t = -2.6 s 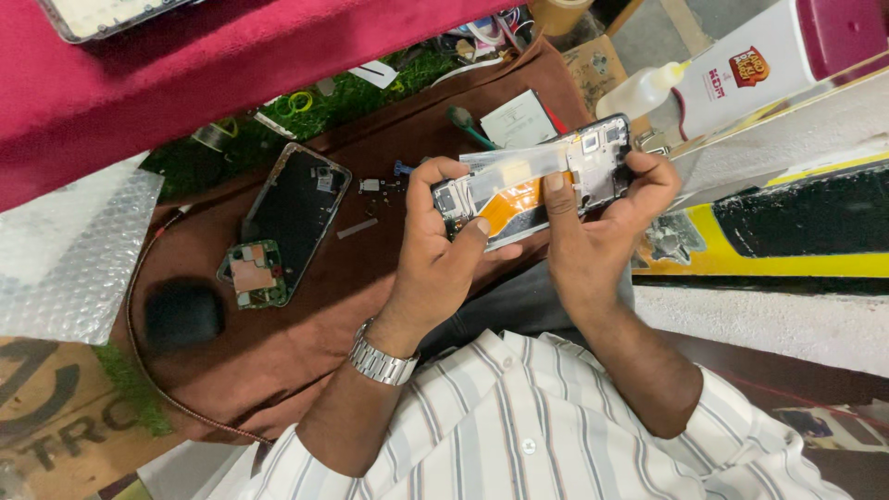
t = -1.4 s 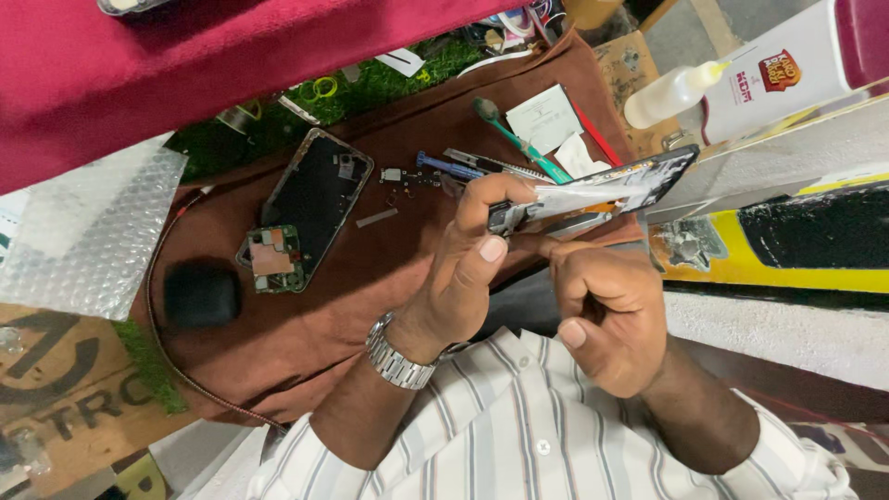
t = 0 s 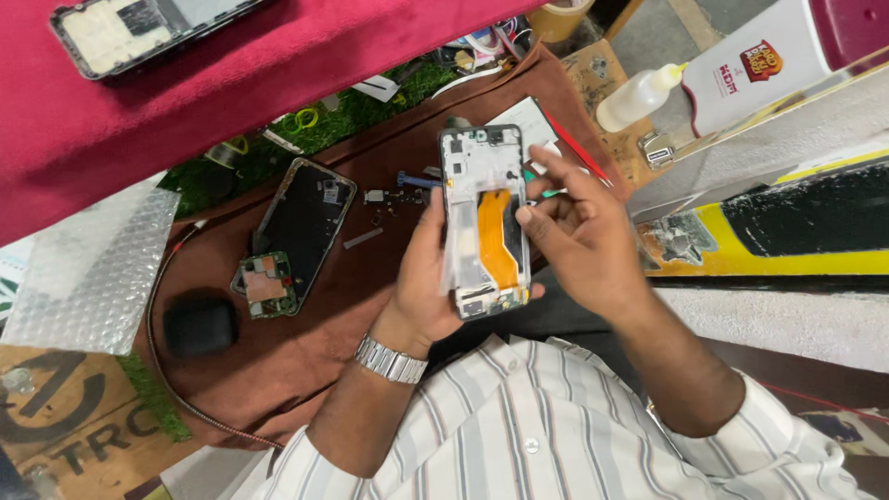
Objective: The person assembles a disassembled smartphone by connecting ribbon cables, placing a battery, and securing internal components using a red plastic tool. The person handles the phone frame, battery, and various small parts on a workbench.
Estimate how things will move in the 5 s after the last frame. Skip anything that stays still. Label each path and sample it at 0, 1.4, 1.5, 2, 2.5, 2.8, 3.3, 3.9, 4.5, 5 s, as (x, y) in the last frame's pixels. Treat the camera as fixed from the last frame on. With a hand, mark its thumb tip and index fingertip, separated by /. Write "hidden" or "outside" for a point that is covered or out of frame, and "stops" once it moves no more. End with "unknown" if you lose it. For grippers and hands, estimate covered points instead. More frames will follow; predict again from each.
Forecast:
phone frame with orange ribbon cable: (485, 222) (455, 203) (457, 204) (448, 203) (455, 190) (464, 189) (467, 195) (474, 194) stops
clear plastic film: (476, 244) (472, 233) (475, 233) (466, 234) (474, 226) (478, 237) stops
left hand: (427, 190)/(513, 188) (422, 198)/(467, 168) (426, 200)/(462, 165) (429, 194)/(453, 171) (442, 204)/(451, 159) (452, 210)/(462, 164) (453, 209)/(469, 170) (457, 207)/(477, 174) (456, 202)/(473, 174) (462, 205)/(468, 172)
right hand: (523, 218)/(527, 159) (476, 270)/(487, 208) (480, 264)/(489, 207) (483, 257)/(493, 236) (484, 251)/(488, 230) (485, 255)/(487, 237) (487, 255)/(480, 200) (487, 258)/(479, 209) (499, 247)/(497, 211) (500, 241)/(500, 223)

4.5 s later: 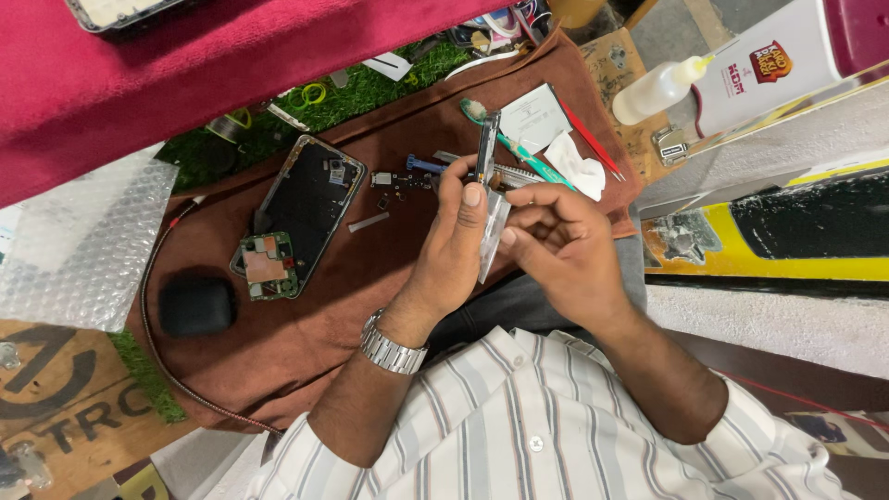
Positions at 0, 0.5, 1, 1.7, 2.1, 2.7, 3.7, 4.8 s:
phone frame with orange ribbon cable: (485, 183) (489, 182) (491, 182) (469, 182) (469, 181) (461, 194) (474, 196) (463, 192)
clear plastic film: (493, 233) (495, 228) (497, 232) (482, 217) (478, 218) (478, 222) (488, 211) (485, 209)
left hand: (471, 189)/(487, 161) (477, 192)/(481, 159) (480, 189)/(475, 160) (454, 180)/(470, 177) (451, 182)/(474, 172) (433, 180)/(471, 175) (440, 182)/(483, 170) (415, 173)/(490, 167)
right hand: (511, 237)/(510, 200) (511, 232)/(512, 213) (507, 232)/(508, 220) (491, 244)/(498, 206) (491, 245)/(494, 227) (481, 259)/(495, 216) (489, 235)/(512, 207) (518, 216)/(515, 210)

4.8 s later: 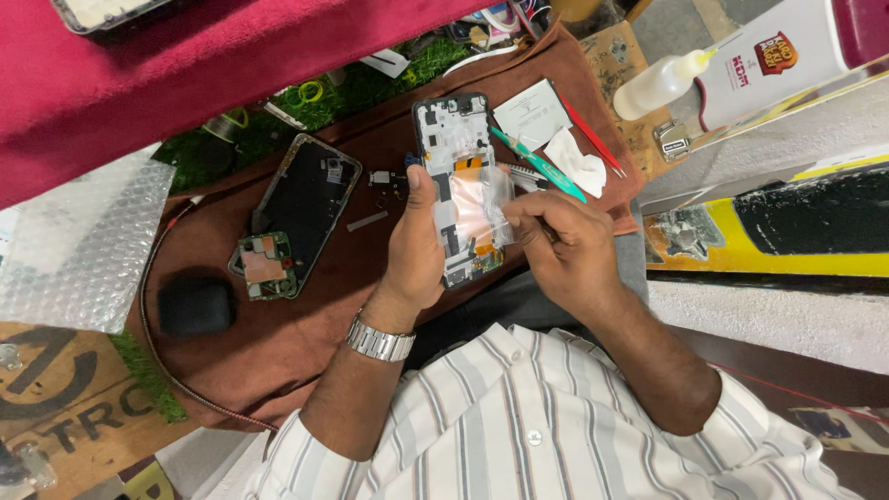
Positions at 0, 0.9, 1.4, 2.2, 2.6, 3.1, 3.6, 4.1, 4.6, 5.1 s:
phone frame with orange ribbon cable: (460, 190) (466, 190) (474, 187) (476, 189) (478, 192) (459, 192) (456, 190) (457, 189) (468, 198) (466, 196)
left hand: (411, 172)/(488, 164) (463, 209)/(477, 153) (483, 244)/(490, 164) (484, 249)/(487, 169) (488, 231)/(491, 172) (471, 189)/(479, 175) (468, 205)/(476, 184) (462, 204)/(466, 185) stops
right hand: (516, 213)/(512, 207) (515, 235)/(506, 193) (525, 230)/(517, 187) (532, 231)/(520, 187) (534, 234)/(521, 193) (516, 239)/(502, 211) (505, 245)/(485, 226) (498, 255)/(479, 237) (488, 270)/(480, 251) (517, 268)/(485, 251)

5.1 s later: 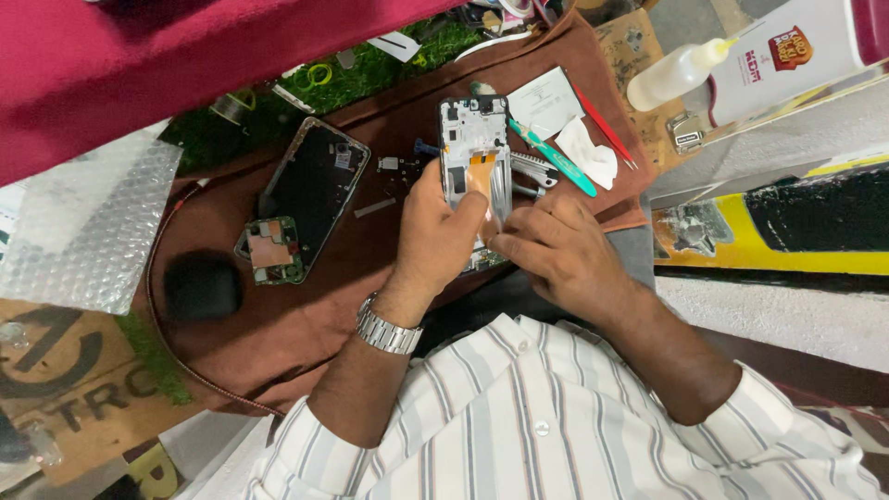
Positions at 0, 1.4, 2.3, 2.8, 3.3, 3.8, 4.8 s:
phone frame with orange ribbon cable: (475, 183) (481, 174) (503, 164) (500, 160) (509, 165) (501, 170) (498, 163)
clear plastic film: (486, 196) (498, 186) (519, 179) (513, 178) (530, 180) (519, 186) (505, 173)
left hand: (475, 194)/(477, 174) (499, 200)/(492, 151) (506, 189)/(494, 142) (496, 160)/(489, 142) (507, 160)/(502, 137) (512, 173)/(504, 144) (515, 169)/(492, 133)
right hand: (525, 258)/(493, 239) (522, 206)/(543, 188) (546, 198)/(551, 199) (532, 205)/(540, 203) (560, 187)/(567, 194) (557, 195)/(567, 197) (537, 183)/(543, 174)

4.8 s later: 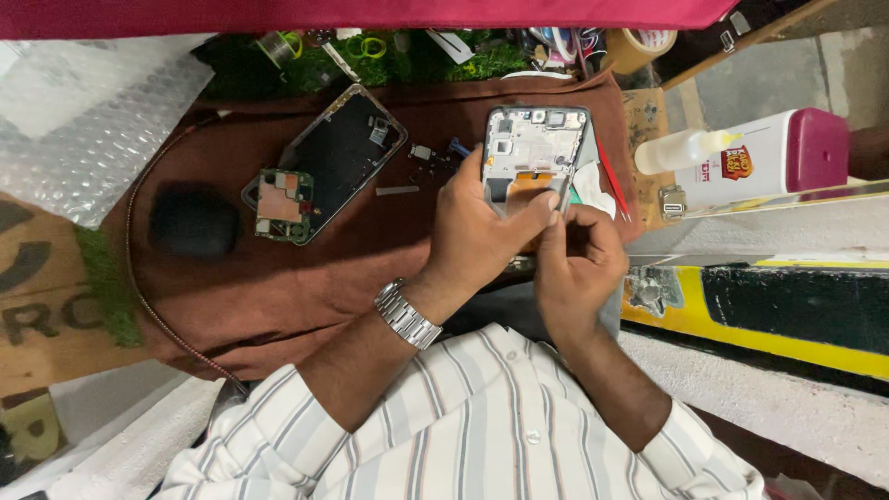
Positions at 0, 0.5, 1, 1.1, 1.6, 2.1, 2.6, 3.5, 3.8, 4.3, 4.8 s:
phone frame with orange ribbon cable: (525, 187) (486, 169) (484, 177) (487, 181) (503, 195) (532, 207) (535, 208) (499, 176) (507, 179) (550, 224) (554, 232)
clear plastic film: (529, 199) (496, 192) (492, 198) (495, 205) (505, 218) (525, 236) (526, 239) (509, 201) (517, 197) (545, 243) (546, 250)
left hand: (545, 197)/(531, 159) (485, 171)/(486, 151) (470, 187)/(477, 169) (483, 178)/(491, 162) (506, 180)/(515, 165) (536, 202)/(543, 180) (536, 205)/(542, 183) (504, 169)/(507, 141) (462, 141)/(534, 139) (523, 186)/(568, 164) (537, 193)/(580, 173)
right hand: (551, 216)/(559, 209) (594, 214)/(586, 215) (586, 221)/(606, 209) (578, 223)/(600, 209) (569, 222)/(591, 207) (554, 199)/(554, 180) (551, 206)/(554, 176) (536, 242)/(553, 212) (529, 246)/(555, 218) (576, 219)/(590, 209) (575, 218)/(586, 215)

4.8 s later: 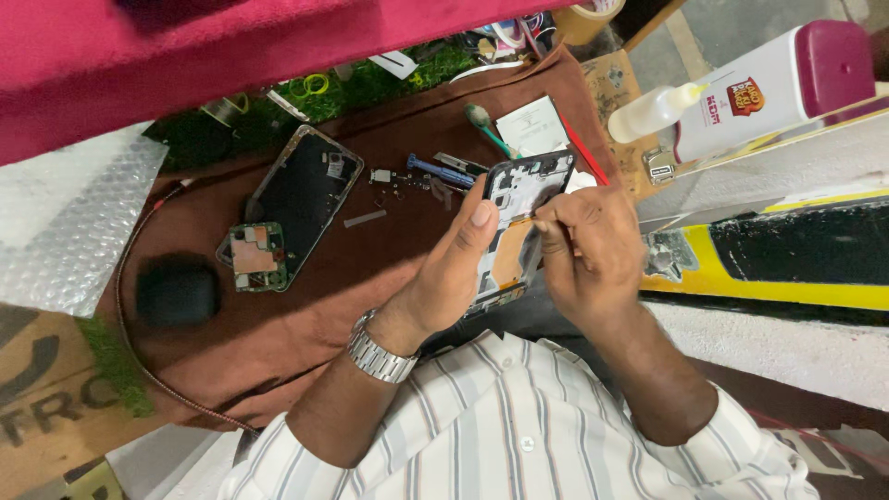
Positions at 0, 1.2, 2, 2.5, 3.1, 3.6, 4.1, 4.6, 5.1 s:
phone frame with orange ribbon cable: (517, 233) (500, 226) (408, 194) (554, 257) (556, 257) (514, 253) (509, 245) (505, 241) (506, 258)
clear plastic film: (513, 253) (496, 250) (419, 214) (542, 292) (547, 280) (513, 277) (507, 268) (500, 264) (494, 285)
tiny dark phone component: hidden hidden hidden hidden hidden hidden hidden (598, 196) (573, 229)
left hand: (484, 202)/(532, 168) (478, 189)/(521, 176) (407, 168)/(422, 172) (578, 248)/(573, 238) (546, 196)/(579, 222) (510, 207)/(528, 214) (501, 203)/(526, 196) (455, 196)/(543, 190) (467, 205)/(530, 183)
right hand: (539, 213)/(546, 209) (516, 223)/(530, 200) (556, 196)/(577, 150) (467, 248)/(445, 237) (412, 212)/(419, 184) (430, 248)/(432, 228) (448, 254)/(436, 254) (613, 200)/(605, 188) (584, 240)/(584, 237)

